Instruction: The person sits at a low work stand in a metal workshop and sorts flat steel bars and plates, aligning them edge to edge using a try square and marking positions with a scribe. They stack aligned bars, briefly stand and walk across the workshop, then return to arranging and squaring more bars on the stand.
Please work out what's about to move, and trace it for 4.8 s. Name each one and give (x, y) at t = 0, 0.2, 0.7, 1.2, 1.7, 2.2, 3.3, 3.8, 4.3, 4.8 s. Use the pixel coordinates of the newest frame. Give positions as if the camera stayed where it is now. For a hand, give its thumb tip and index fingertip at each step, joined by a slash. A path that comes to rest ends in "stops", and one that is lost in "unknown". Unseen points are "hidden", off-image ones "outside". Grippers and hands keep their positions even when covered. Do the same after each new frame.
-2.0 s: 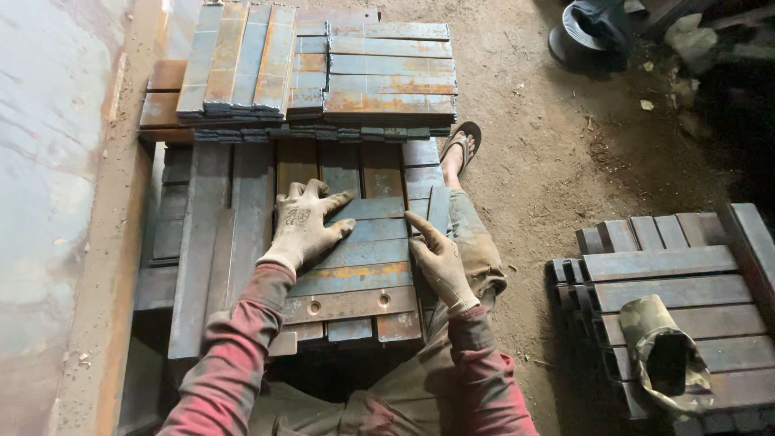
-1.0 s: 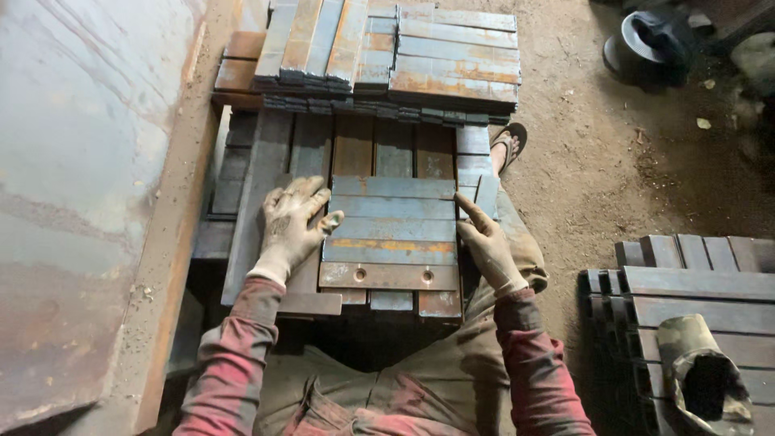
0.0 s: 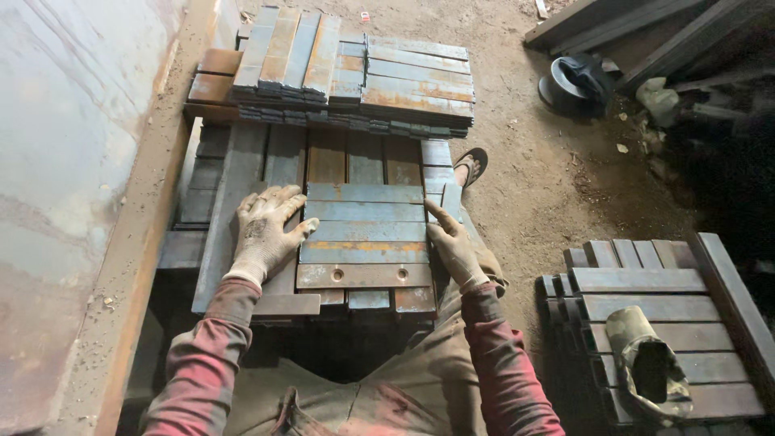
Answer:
steel try square: (288, 305) (288, 305) (245, 249) (322, 282) (438, 285) (425, 271) (410, 251) (411, 250) stops
blue-grey flat steel bar: (451, 203) (451, 203) (451, 203) (451, 203) (451, 203) (451, 203) (451, 203) (451, 203) (451, 203) (458, 228)
left hand: (320, 220)/(307, 194) (292, 203)/(292, 196) (297, 319)/(302, 286) (305, 340)/(289, 310) (406, 339)/(389, 314) (364, 335)/(371, 305) (369, 309)/(364, 282) (371, 307)/(373, 280) (358, 307)/(395, 286) (361, 304)/(399, 284)
right hand: (427, 222)/(423, 196) (442, 246)/(442, 228) (430, 309)/(430, 293) (427, 308)/(427, 289) (432, 308)/(422, 296) (423, 314)/(424, 288) (419, 312)/(421, 287) (417, 312)/(422, 288) (453, 281)/(449, 279) (457, 254)/(447, 271)

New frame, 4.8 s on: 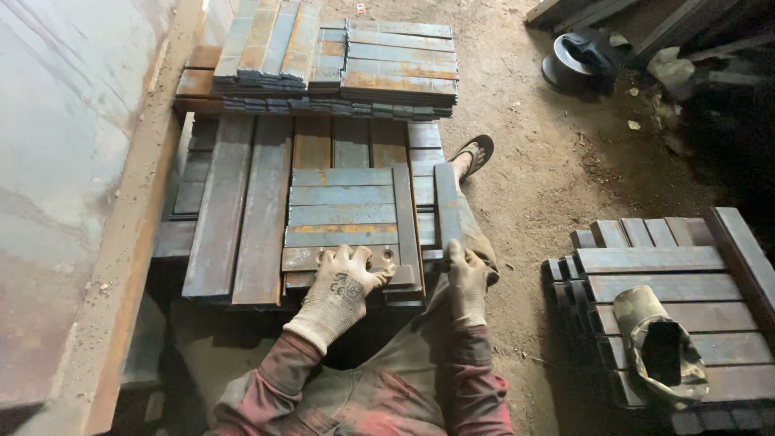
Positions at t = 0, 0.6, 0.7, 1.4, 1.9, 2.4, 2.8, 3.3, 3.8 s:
steel try square: (406, 230) (406, 229) (405, 229) (404, 230) (402, 230) (403, 227) (397, 229) (378, 228) (375, 228)
blue-grey flat steel bar: (448, 208) (430, 218) (430, 215) (434, 215) (425, 218) (432, 216) (430, 219) (432, 207) (432, 207)
white chalk scribe: hidden hidden hidden hidden hidden hidden hidden (468, 266) (481, 283)
left hand: (355, 288)/(392, 268) (354, 287)/(392, 265) (354, 286)/(392, 266) (354, 283)/(391, 267) (354, 284)/(390, 266) (355, 285)/(390, 268) (348, 283)/(380, 252) (334, 289)/(353, 264) (327, 288)/(350, 264)
right hand: (451, 236)/(442, 254) (448, 246)/(437, 257) (447, 247)/(436, 259) (443, 248)/(431, 259) (438, 249)/(428, 264) (442, 241)/(430, 262) (440, 241)/(431, 264) (468, 253)/(463, 252) (479, 277)/(486, 259)

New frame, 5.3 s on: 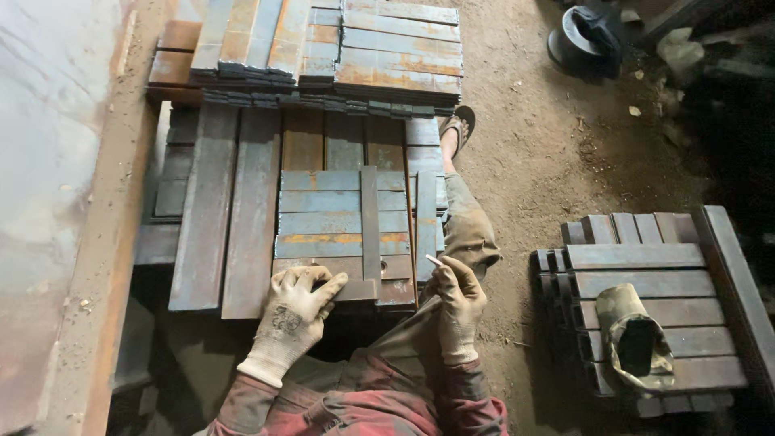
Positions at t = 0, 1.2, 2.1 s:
white chalk scribe: (435, 260) hidden (381, 188)
left hand: (326, 304)/(343, 276) (370, 235)/(372, 208) (368, 234)/(371, 208)
right hand: (445, 269)/(443, 259) (391, 209)/(386, 200) (388, 199)/(383, 190)

